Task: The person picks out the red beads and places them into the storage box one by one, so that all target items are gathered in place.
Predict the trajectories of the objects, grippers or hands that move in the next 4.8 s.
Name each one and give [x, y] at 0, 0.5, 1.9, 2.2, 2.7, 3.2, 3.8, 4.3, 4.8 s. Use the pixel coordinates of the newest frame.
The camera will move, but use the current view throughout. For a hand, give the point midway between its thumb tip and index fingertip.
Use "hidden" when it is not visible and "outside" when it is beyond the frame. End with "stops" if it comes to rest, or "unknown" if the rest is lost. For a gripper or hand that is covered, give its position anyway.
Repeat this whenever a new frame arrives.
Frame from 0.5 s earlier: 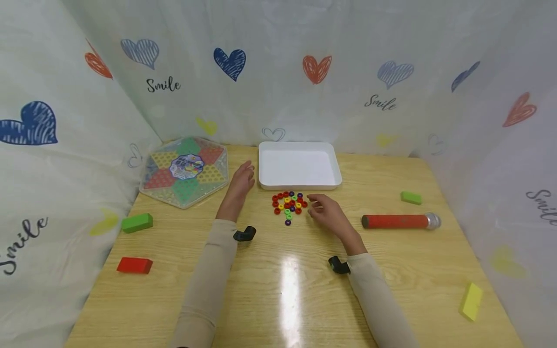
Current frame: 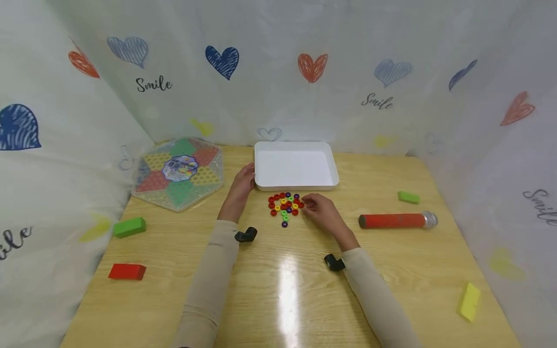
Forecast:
red bead: [301, 205] [301, 205] [290, 156] [286, 152] [279, 151] [275, 151] [265, 157] stops
right hand: [300, 206] [298, 207] [287, 158] [283, 154] [277, 152] [273, 153] [261, 158] [262, 155] [276, 160]

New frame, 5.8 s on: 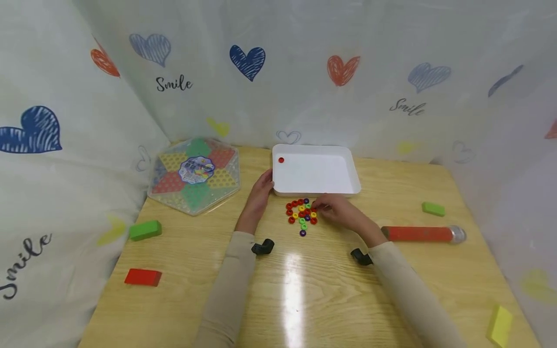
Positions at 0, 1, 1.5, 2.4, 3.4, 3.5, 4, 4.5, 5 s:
red bead: [314, 210] [322, 199] [320, 173] [310, 162] [296, 159] stops
right hand: [314, 211] [320, 202] [318, 177] [307, 165] [293, 161] [293, 161] [288, 165] [292, 165] [300, 185]

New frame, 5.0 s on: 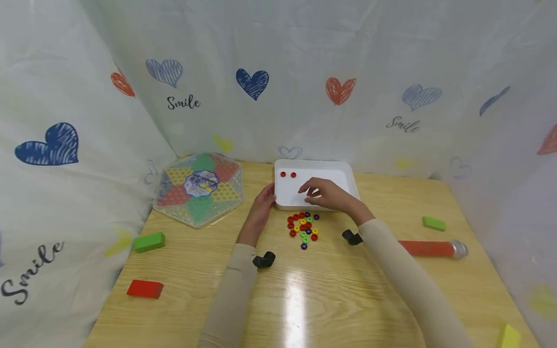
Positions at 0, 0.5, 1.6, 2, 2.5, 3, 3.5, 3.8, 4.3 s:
red bead: [314, 237] [314, 237] [314, 237] [313, 237] [312, 239] [313, 236] [324, 213] [325, 197] [320, 182]
right hand: [300, 197] [311, 220] [312, 240] [309, 241] [307, 244] [309, 240] [321, 216] [321, 201] [317, 183]

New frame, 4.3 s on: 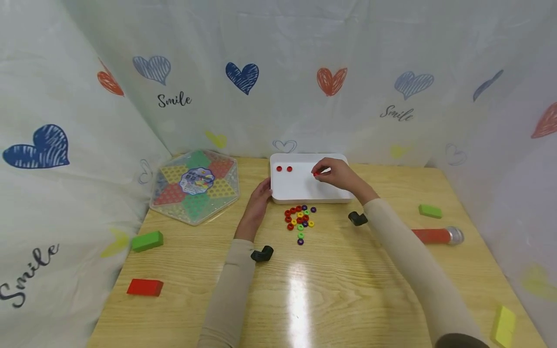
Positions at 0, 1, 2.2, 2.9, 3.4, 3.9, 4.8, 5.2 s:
red bead: [316, 175] [304, 160] [298, 168] stops
right hand: [313, 176] [302, 164] [295, 171] [298, 173] [303, 196] [304, 217] [299, 227] [299, 228]

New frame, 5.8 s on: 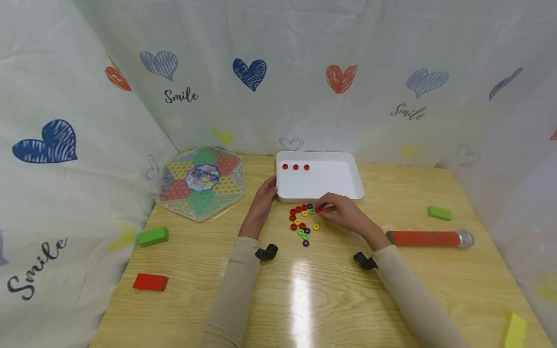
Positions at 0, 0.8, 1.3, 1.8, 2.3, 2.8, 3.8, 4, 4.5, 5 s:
red bead: [319, 210] [326, 172] [320, 159] [318, 156] [317, 161] [316, 167] stops
right hand: [316, 213] [324, 174] [317, 161] [315, 159] [315, 163] [313, 167] [313, 188] [309, 199] [301, 224] [296, 233]

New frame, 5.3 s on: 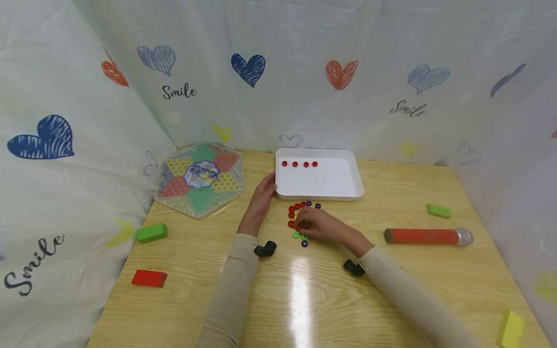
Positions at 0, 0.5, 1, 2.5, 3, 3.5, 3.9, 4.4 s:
red bead: [298, 226] [299, 225] [319, 198] [326, 155] [325, 160] [325, 162] stops
right hand: [294, 233] [297, 231] [316, 200] [324, 159] [323, 163] stops

